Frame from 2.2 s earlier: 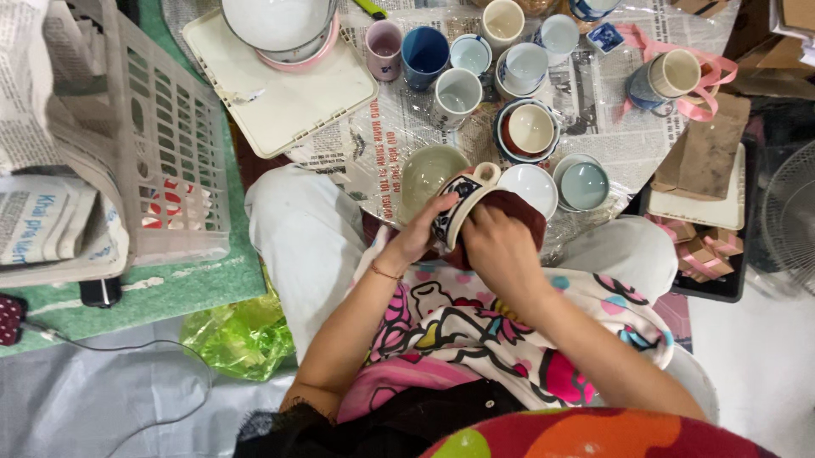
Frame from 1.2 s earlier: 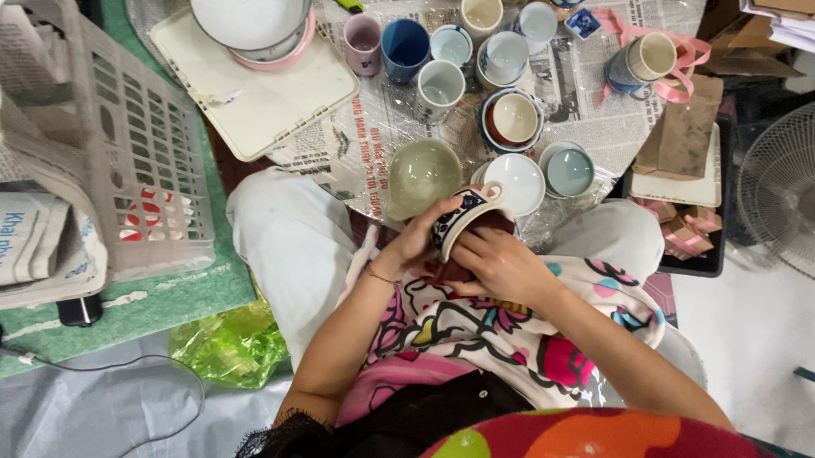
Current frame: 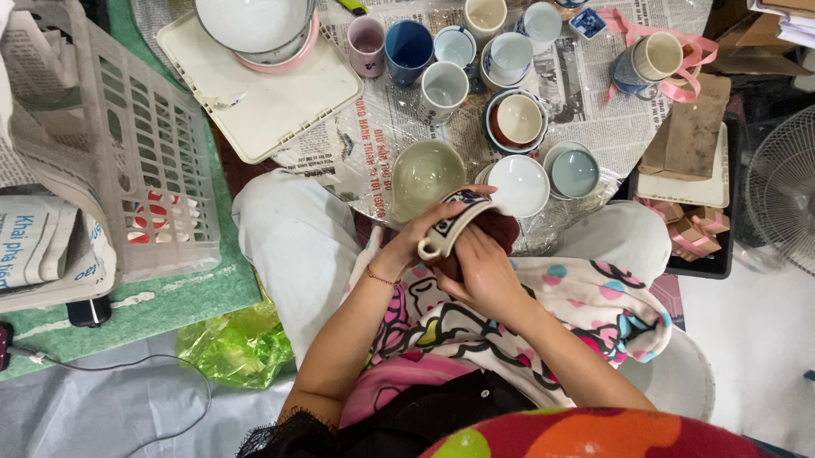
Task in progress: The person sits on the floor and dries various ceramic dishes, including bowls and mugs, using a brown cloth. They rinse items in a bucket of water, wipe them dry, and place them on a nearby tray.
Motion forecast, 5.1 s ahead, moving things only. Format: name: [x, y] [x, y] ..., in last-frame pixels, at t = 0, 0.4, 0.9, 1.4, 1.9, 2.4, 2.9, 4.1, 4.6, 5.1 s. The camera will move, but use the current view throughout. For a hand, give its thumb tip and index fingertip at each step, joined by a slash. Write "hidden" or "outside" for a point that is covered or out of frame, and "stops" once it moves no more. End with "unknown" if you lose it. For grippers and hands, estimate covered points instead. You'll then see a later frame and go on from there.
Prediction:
cream two-handled bowl with blue pattern: [456, 224] [480, 222] [463, 211] [466, 216] [468, 215] [477, 236] [452, 212] [453, 201] [453, 213] [473, 232]
brown cloth: [490, 234] [499, 240] [513, 260] [495, 209] [483, 207] [489, 254] [479, 206] [457, 234] [617, 260] [525, 207]
left hand: [461, 203]/[492, 193] [488, 245]/[493, 191] [423, 176]/[480, 166] [446, 192]/[484, 181] [439, 187]/[477, 173] [472, 223]/[497, 196] [449, 214]/[454, 170] [428, 192]/[471, 178] [406, 173]/[471, 161] [449, 237]/[489, 188]
right hand: [440, 274]/[447, 232] [517, 196]/[484, 191] [514, 275]/[497, 235] [471, 246]/[474, 232] [469, 248]/[465, 229] [491, 265]/[484, 257] [466, 208]/[466, 196] [482, 225]/[469, 200] [657, 266]/[641, 226] [489, 222]/[500, 207]

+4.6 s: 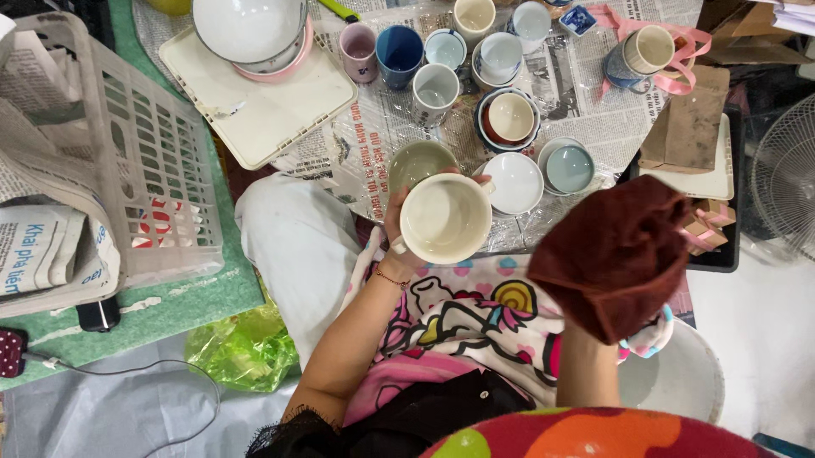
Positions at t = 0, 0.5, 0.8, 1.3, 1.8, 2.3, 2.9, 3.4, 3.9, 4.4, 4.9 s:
cream two-handled bowl with blue pattern: [446, 218] [467, 236] [456, 254] [439, 308] [490, 238] [510, 220] [495, 247] [486, 255] [481, 263] [477, 271] [472, 278]
brown cloth: [611, 257] [518, 209] [506, 224] [472, 273] [541, 229] [557, 254] [540, 202] [488, 186] [473, 235] [485, 240] [494, 226]
left hand: [398, 181]/[460, 166] [441, 241]/[479, 192] [426, 190]/[474, 164] [487, 229]/[466, 241] [386, 195]/[409, 231] [467, 232]/[509, 214] [455, 239]/[462, 267] [453, 247]/[484, 245] [415, 224]/[469, 213] [443, 228]/[494, 228] [444, 243]/[478, 227]
right hand: [651, 261]/[632, 222] [483, 225]/[494, 210] [482, 239]/[501, 209] [462, 296]/[476, 272] [531, 227]/[554, 220] [562, 238]/[556, 206] [590, 229]/[549, 198] [525, 226]/[516, 212] [474, 321]/[472, 292] [482, 325]/[479, 292] [496, 253]/[524, 243]

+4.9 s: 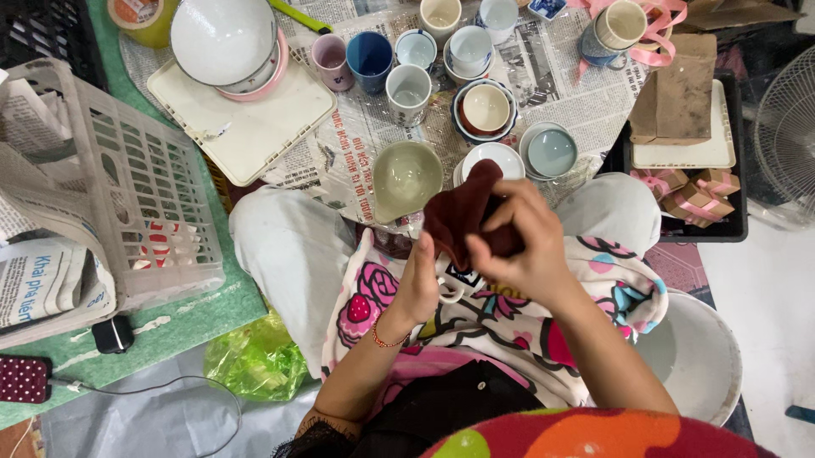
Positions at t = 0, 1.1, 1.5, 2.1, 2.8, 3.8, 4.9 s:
cream two-handled bowl with blue pattern: [453, 270] [445, 212] [447, 220] [456, 246] [468, 283] [461, 245] [428, 240]
brown cloth: [466, 216] [487, 249] [504, 239] [472, 221] [502, 249] [536, 271] [451, 254]
left hand: [420, 238]/[457, 218] [425, 254]/[418, 226] [430, 246]/[447, 241] [444, 271]/[424, 246] [438, 287]/[427, 300] [389, 258]/[401, 225] [454, 254]/[447, 207]
right hand: [471, 243]/[497, 230] [445, 294]/[458, 295] [459, 291]/[477, 282] [450, 281]/[454, 242] [493, 232]/[489, 212] [516, 272]/[543, 243] [454, 284]/[462, 238]

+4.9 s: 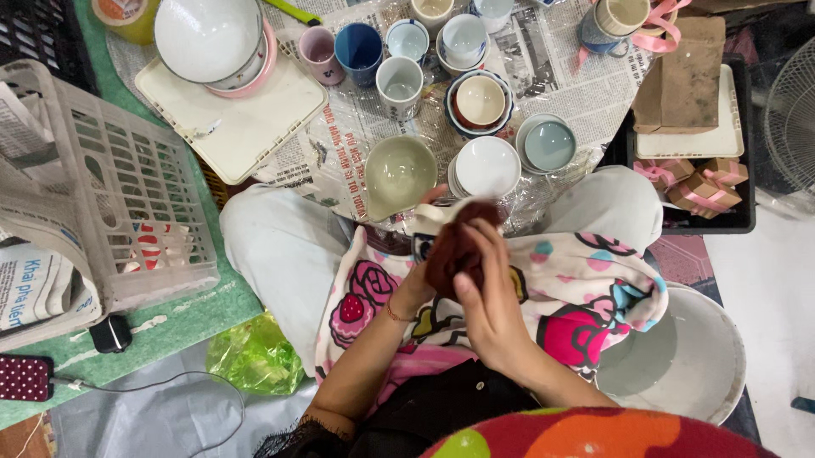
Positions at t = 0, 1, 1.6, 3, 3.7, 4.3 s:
cream two-handled bowl with blue pattern: [434, 232] [452, 238] [370, 195] [411, 180] [387, 150] [377, 141]
brown cloth: [458, 248] [476, 285] [570, 192] [490, 177] [466, 203] [430, 237]
left hand: [461, 247]/[455, 198] [449, 250]/[449, 194] [301, 172]/[387, 99] [375, 143]/[431, 100] [337, 128]/[400, 82] [307, 138]/[378, 74]
right hand: [462, 279]/[471, 232] [471, 232]/[464, 221] [620, 153]/[583, 134] [515, 155]/[500, 124] [488, 210]/[481, 184] [444, 260]/[441, 206]

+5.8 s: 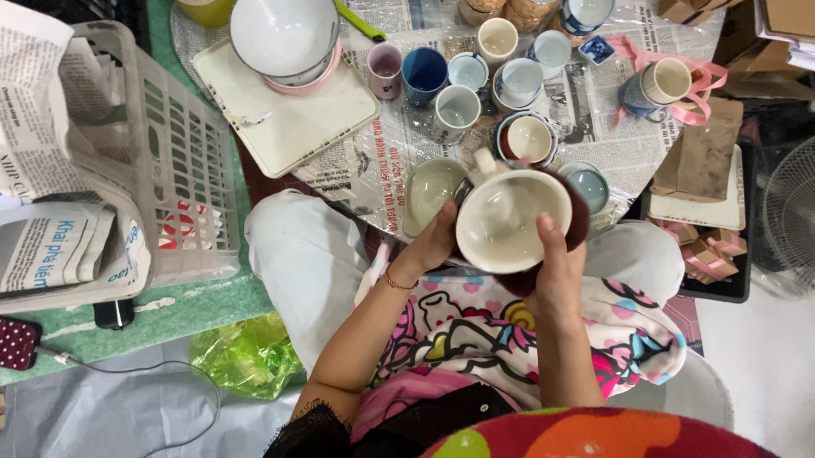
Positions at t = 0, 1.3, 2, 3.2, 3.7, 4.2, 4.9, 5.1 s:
cream two-handled bowl with blue pattern: [512, 221] [423, 153] [352, 103] outside [302, 17] [302, 17] [302, 17] hidden
brown cloth: [567, 229] [475, 185] [383, 146] stops
pale green spouted bowl: [434, 193] [434, 193] [434, 193] [434, 193] [434, 193] [434, 208] [587, 293] [665, 406]
left hand: [449, 205]/[490, 214] [388, 175]/[411, 174] [289, 127]/[313, 99] [237, 27]/[256, 9] [280, 30]/[279, 11] [419, 188]/[413, 183] [605, 255]/[594, 245] [676, 372]/[660, 363]
right hand: [543, 219]/[552, 182] [473, 204]/[474, 189] [419, 97]/[389, 113] [294, 3]/outside [341, 56]/[335, 23] [453, 180]/[453, 171] [637, 289]/[635, 275] [729, 420]/[728, 408]

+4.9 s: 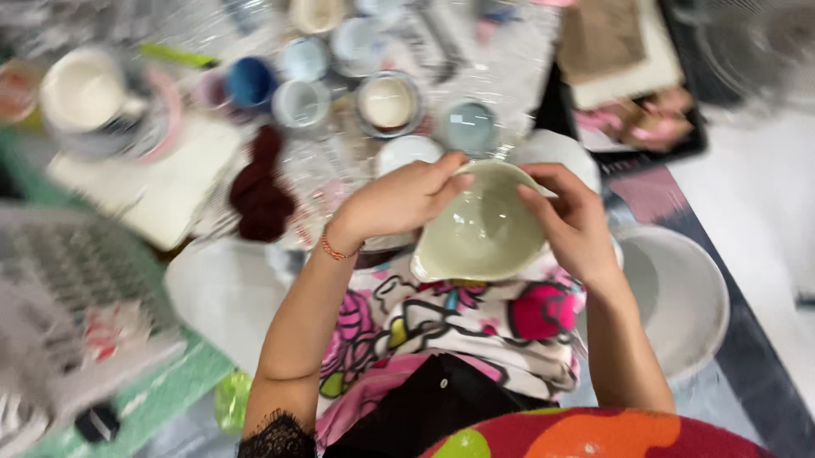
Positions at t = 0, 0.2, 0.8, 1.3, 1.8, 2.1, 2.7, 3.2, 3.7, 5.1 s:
pale green spouted bowl: [483, 223] [623, 269] [593, 284] [572, 259] [564, 254] [558, 246] [567, 255] [568, 253] [553, 246] [567, 259]
left hand: [472, 183]/[465, 173] [615, 234]/[603, 229] [585, 286]/[581, 278] [574, 243]/[559, 240] [565, 241]/[550, 240] [558, 230]/[544, 244] [561, 244]/[544, 244] [548, 250]/[534, 248] [542, 244]/[534, 238] [548, 256]/[546, 243]
right hand: [524, 192]/[519, 177] [678, 254]/[676, 241] [617, 279]/[613, 259] [579, 255]/[585, 249] [577, 252]/[579, 253] [580, 244]/[585, 239] [567, 289]/[568, 264] [569, 284]/[568, 260] [561, 280]/[568, 252] [587, 253]/[584, 252]

